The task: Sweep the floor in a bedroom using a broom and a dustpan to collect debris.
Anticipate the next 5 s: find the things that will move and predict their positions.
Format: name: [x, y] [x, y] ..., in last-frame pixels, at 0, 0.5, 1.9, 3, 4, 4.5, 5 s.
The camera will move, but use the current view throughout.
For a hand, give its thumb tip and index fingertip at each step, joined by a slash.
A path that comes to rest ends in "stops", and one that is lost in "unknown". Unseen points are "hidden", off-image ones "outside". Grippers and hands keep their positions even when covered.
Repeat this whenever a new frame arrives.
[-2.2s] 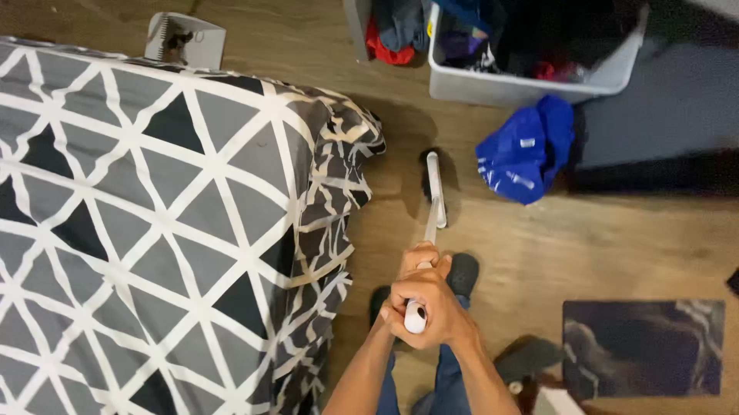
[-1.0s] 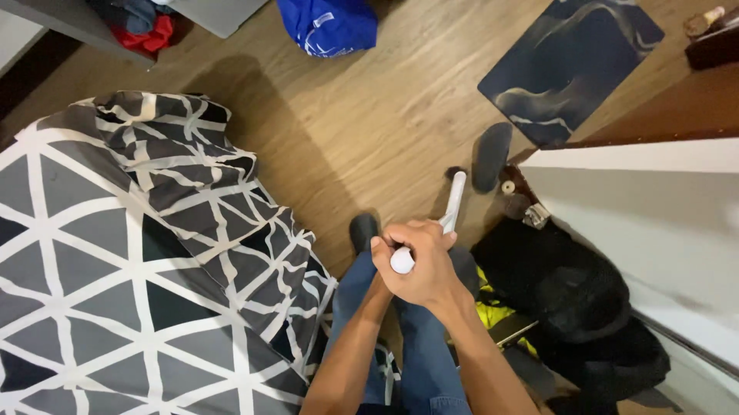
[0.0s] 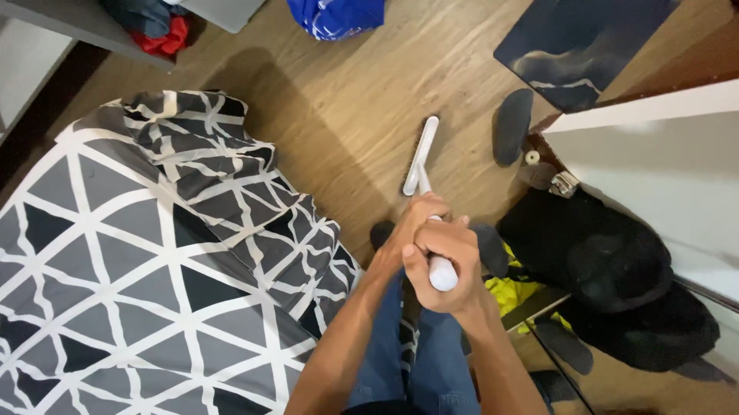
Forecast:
white broom with black bristles: [425, 188] [439, 186] [449, 164] [462, 164] [440, 154] [384, 156] [301, 175]
small white cigarette pack: [563, 184] [563, 184] [563, 184] [563, 184] [536, 177] [474, 161] [394, 163]
left hand: [463, 223]/[436, 232] [462, 223]/[454, 216] [475, 207]/[471, 199] [508, 206]/[498, 204] [481, 184]/[472, 185] [416, 177]/[412, 185] [325, 190]/[319, 201]
right hand: [408, 245]/[427, 258] [422, 247]/[438, 258] [509, 214]/[511, 198] [549, 217]/[558, 211] [537, 202]/[538, 194] [484, 187]/[488, 173] [412, 185]/[414, 173]

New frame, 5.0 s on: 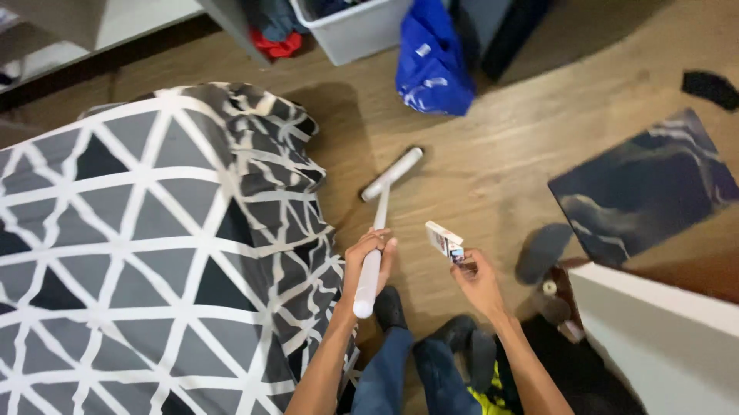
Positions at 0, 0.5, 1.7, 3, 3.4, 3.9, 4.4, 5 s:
white broom with black bristles: [379, 221] [319, 203] [164, 33] [54, 1] [44, 16] [43, 40] outside outside
small white cigarette pack: [445, 241] [418, 197] [299, 32] [187, 10] [154, 20] [111, 21] [91, 39] [130, 78]
left hand: [394, 244]/[384, 251] [309, 190]/[313, 212] [132, 28]/[152, 43] [41, 7]/[69, 15] [31, 25]/[55, 29] [26, 51]/[51, 52] outside outside
right hand: [454, 268]/[459, 257] [425, 220]/[430, 211] [294, 24]/[300, 20] outside outside outside [43, 14]/[52, 17] [88, 62]/[94, 66]

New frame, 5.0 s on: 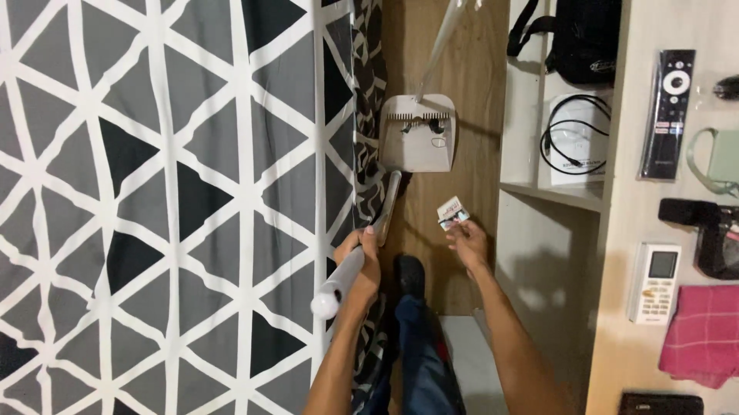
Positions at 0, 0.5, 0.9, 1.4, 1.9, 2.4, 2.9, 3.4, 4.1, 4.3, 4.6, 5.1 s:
white broom with black bristles: [376, 228] [367, 169] [372, 156] [370, 156] [382, 173] [384, 222] [404, 337] [465, 396] [470, 356] [459, 328] [455, 328] [430, 320]
small white cigarette pack: [451, 213] [439, 174] [437, 164] [421, 128] stops
left hand: [369, 228]/[376, 249] [378, 152]/[374, 178] [385, 139]/[387, 162] [384, 142]/[385, 161] [386, 167]/[383, 184] [393, 225]/[388, 237] [418, 351]/[415, 336] [440, 408]/[458, 383] [469, 348]/[468, 347] [459, 322]/[453, 326] [460, 331]/[450, 326] [440, 322]/[428, 329]
right hand: [453, 228]/[451, 224] [443, 180]/[440, 179] [440, 168]/[436, 169] [442, 190]/[431, 177] [430, 194]/[426, 192] [368, 301]/[380, 244] outside outside [375, 404]/outside [374, 391]/[393, 404] [384, 398]/[408, 413] outside

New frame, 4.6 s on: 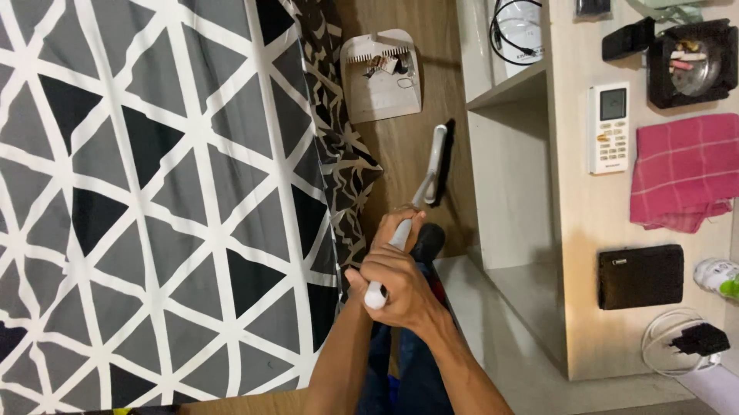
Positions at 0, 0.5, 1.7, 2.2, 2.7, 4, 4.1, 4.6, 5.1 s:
white broom with black bristles: [416, 205] [389, 200] [407, 219] [420, 259] [446, 287] [467, 313] [457, 307] [434, 273] [415, 242]
left hand: [426, 216]/[417, 216] [407, 214]/[398, 227] [417, 232]/[406, 221] [429, 263]/[418, 257] [451, 293]/[455, 276] [469, 301]/[467, 282] [460, 293]/[458, 275] [436, 266]/[435, 256] [422, 228]/[424, 223]
right hand: [348, 273]/[376, 285] [354, 279]/[375, 299] [344, 302]/[361, 307] [354, 333]/[372, 343] [386, 308]/[400, 322] [521, 396]/[509, 371] [496, 353]/[489, 351] [449, 312]/[459, 328] [424, 316]/[439, 323]

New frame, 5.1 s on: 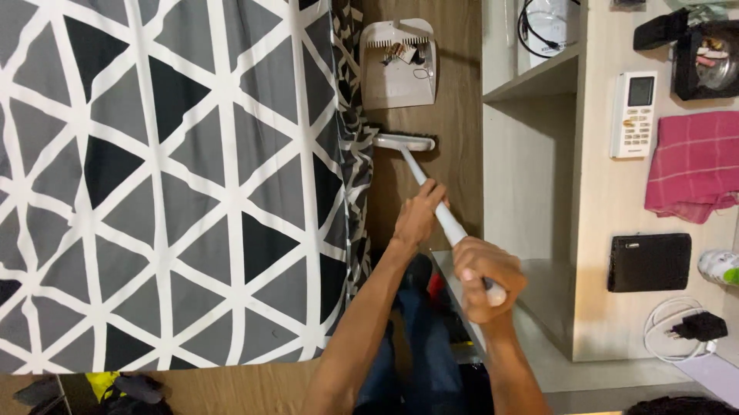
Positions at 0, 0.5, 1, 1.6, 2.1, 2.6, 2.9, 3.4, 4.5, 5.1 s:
white broom with black bristles: [441, 211] [452, 159] [471, 78] [470, 89] [471, 76] [456, 98] [465, 77] [487, 91] [481, 68] [488, 54]
left hand: [441, 205]/[443, 200] [452, 171]/[458, 154] [467, 110]/[474, 93] [468, 116]/[470, 102] [475, 111]/[469, 93] [452, 129]/[457, 105] [466, 113]/[469, 95] [486, 126]/[491, 105] [474, 112]/[484, 85] [487, 92]/[491, 66]
right hand: [462, 268]/[472, 280] [487, 162]/[490, 195] [528, 49]/[512, 105] [521, 24]/[515, 83] [539, 3]/[530, 73] [510, 38]/[504, 94] [514, 38]/[504, 93] [557, 24]/[545, 83] [561, 15]/[547, 58] [584, 40]/[569, 81]

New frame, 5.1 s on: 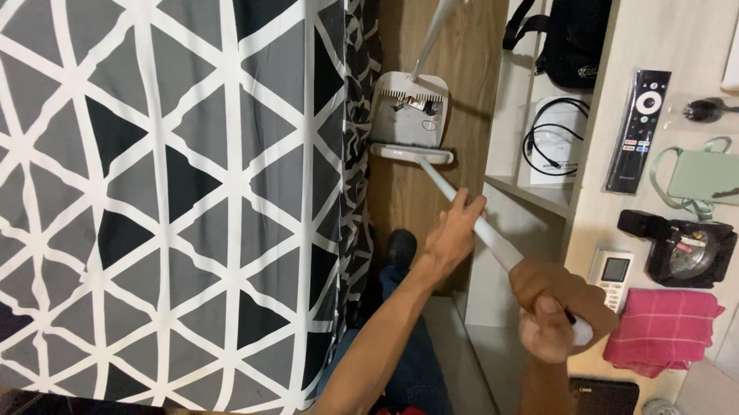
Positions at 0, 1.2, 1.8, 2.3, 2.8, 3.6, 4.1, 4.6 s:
white broom with black bristles: [478, 224] [462, 219] [473, 196] [464, 213] [463, 211] [487, 204] [483, 193] [499, 175]
left hand: [478, 230]/[486, 206] [464, 214]/[461, 204] [469, 186]/[470, 175] [458, 219]/[461, 194] [462, 204]/[463, 200] [487, 210]/[490, 191] [484, 198]/[484, 185] [506, 179]/[497, 171]
right hand: [547, 301]/[533, 314] [493, 241]/[491, 254] [517, 240]/[510, 257] [492, 200]/[495, 219] [466, 199]/[471, 221] [512, 195]/[503, 215] [495, 207]/[508, 225] [506, 192]/[523, 208]

